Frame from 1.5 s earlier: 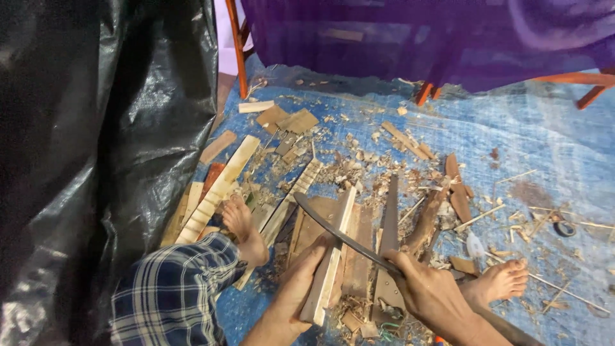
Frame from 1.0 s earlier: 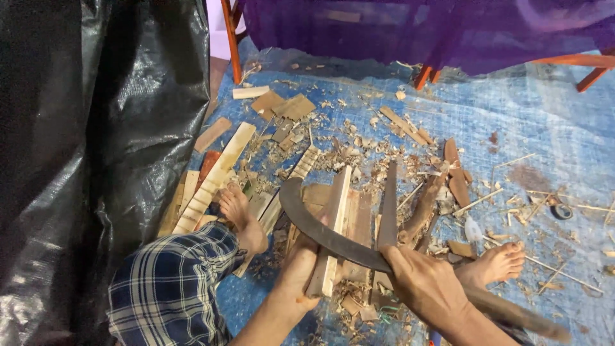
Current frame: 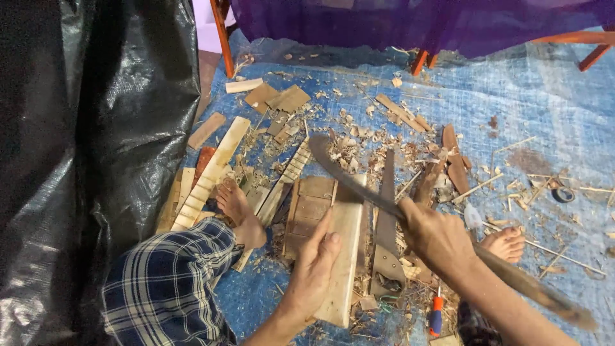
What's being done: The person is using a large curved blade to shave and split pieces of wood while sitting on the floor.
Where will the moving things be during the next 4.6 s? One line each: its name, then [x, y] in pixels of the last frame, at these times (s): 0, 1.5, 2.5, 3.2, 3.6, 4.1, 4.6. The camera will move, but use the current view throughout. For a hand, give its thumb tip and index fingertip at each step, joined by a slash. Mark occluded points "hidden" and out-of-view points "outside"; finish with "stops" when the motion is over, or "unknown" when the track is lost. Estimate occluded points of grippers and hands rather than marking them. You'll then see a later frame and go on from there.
large curved blade with wooden handle: [394, 210] [369, 260] [368, 276] [372, 239] [368, 245] [380, 222] [392, 212]
short pale wooden plank: [343, 250] [331, 199] [334, 199] [328, 201] [321, 199] [330, 195] [346, 215]
left hand: [332, 239]/[330, 209] [320, 191]/[338, 191] [329, 198]/[351, 186] [314, 220]/[325, 217] [310, 213]/[325, 220] [319, 207]/[325, 210] [338, 212]/[351, 208]
right hand: [402, 216]/[405, 220] [383, 259]/[384, 260] [375, 263]/[381, 263] [392, 241]/[390, 237] [386, 241]/[384, 241] [390, 233]/[392, 224] [404, 222]/[400, 215]

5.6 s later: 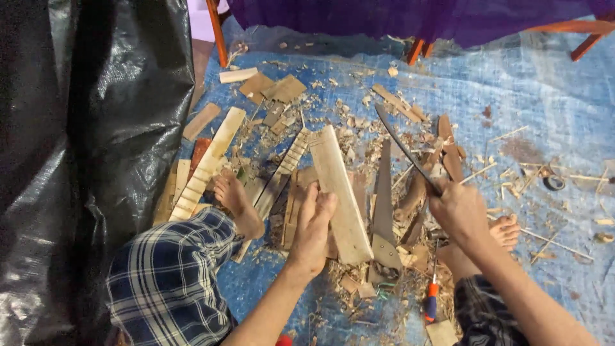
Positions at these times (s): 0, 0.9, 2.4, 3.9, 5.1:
large curved blade with wooden handle: [432, 185] [421, 200] [398, 185] [401, 198] [422, 188]
short pale wooden plank: [339, 194] [324, 201] [333, 227] [350, 236] [352, 229]
left hand: [332, 191]/[319, 182] [322, 197]/[319, 177] [331, 214]/[346, 194] [344, 213]/[339, 185] [344, 217]/[340, 185]
right hand: [428, 196]/[431, 196] [417, 199]/[417, 212] [402, 203]/[400, 201] [408, 200]/[407, 200] [419, 186]/[423, 199]

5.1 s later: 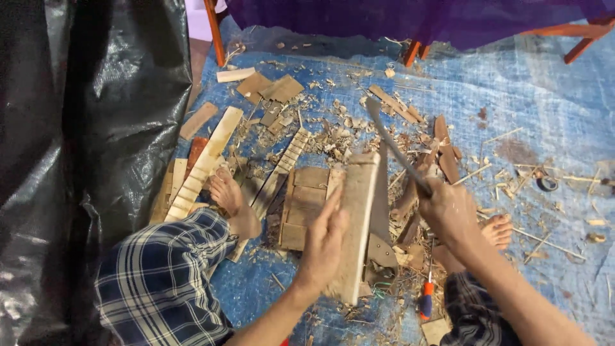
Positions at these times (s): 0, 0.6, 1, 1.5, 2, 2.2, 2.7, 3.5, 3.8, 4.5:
large curved blade with wooden handle: [424, 187] [388, 203] [400, 194] [383, 226] [366, 234] [385, 210] [375, 218] [376, 212] [394, 200] [415, 193]
short pale wooden plank: [354, 227] [337, 215] [338, 226] [326, 210] [323, 204] [329, 211] [323, 210] [325, 212] [330, 228] [345, 224]
left hand: [345, 215]/[342, 183] [328, 197]/[344, 189] [328, 203]/[350, 193] [319, 200]/[328, 224] [318, 209]/[332, 210] [322, 209]/[337, 199] [311, 206]/[317, 236] [327, 207]/[322, 224] [330, 208]/[339, 217] [338, 214]/[358, 186]
right hand: [420, 185]/[424, 198] [388, 220]/[385, 205] [399, 208]/[399, 202] [391, 226]/[394, 226] [373, 222]/[374, 220] [390, 207]/[389, 210] [380, 224]/[379, 221] [383, 220]/[380, 211] [396, 197]/[397, 201] [413, 199]/[414, 205]

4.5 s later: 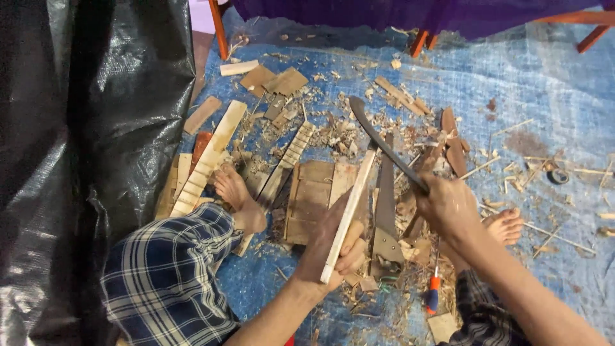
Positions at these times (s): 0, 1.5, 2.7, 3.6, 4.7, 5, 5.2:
large curved blade with wooden handle: [419, 183] [385, 219] [400, 226] [439, 192] [511, 267] [496, 283] [487, 294]
short pale wooden plank: [349, 213] [343, 203] [353, 208] [347, 209] [307, 194] stops
left hand: [342, 203]/[362, 175] [335, 210]/[357, 188] [350, 195]/[358, 184] [345, 196]/[341, 179] [311, 178]/[318, 176] [313, 179]/[317, 177] [310, 180]/[308, 177]
right hand: [417, 189]/[417, 195] [397, 213]/[385, 201] [407, 227]/[405, 227] [444, 196]/[446, 206] [470, 233]/[496, 240] [457, 232]/[506, 223] [450, 232]/[515, 217]

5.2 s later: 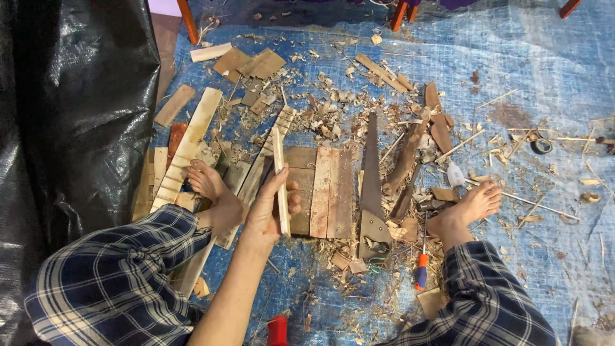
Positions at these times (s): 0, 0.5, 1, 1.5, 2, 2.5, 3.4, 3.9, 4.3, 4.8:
large curved blade with wooden handle: [467, 264] [447, 292] stops
short pale wooden plank: [281, 183] [269, 195] [279, 205] [302, 193] [307, 171] [317, 170] stops
hand saw: [372, 193] [372, 193] [372, 193] [366, 188] [366, 196] [358, 176] [349, 173] [349, 171] [348, 174] [347, 161]
left hand: [282, 169]/[283, 166] [280, 189]/[270, 183] [292, 202]/[273, 194] [303, 205]/[299, 179] [308, 174]/[318, 157] [323, 172]/[330, 157] [335, 163]/[334, 160] stops
right hand: [431, 208]/[491, 188] [432, 216]/[434, 192] [323, 213]/[343, 201] [347, 243]/[366, 245] [365, 240]/[363, 239] [362, 230]/[362, 233] [354, 233]/[355, 236] [353, 233]/[353, 243] [360, 232]/[353, 246] [356, 218]/[350, 234]

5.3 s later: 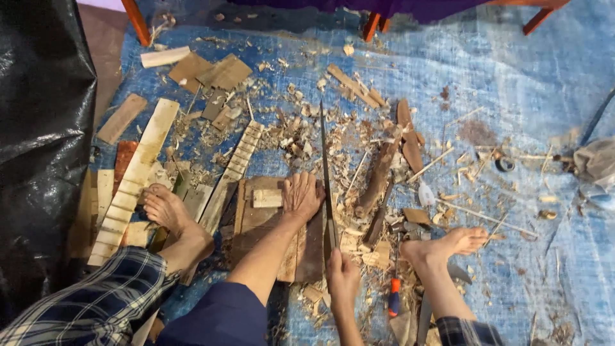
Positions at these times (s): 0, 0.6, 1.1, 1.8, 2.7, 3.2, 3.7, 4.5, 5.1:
hand saw: [329, 200] [329, 218] [329, 202] [330, 233] [328, 209] [328, 207] [331, 221] [329, 235] [327, 216]
right hand: [336, 255]/[330, 273] [338, 278]/[330, 292] [337, 261]/[329, 276] [339, 304]/[329, 319] [337, 263]/[331, 281] [337, 263]/[330, 280] [339, 284]/[333, 300] [341, 302]/[334, 318] [338, 276]/[331, 293]

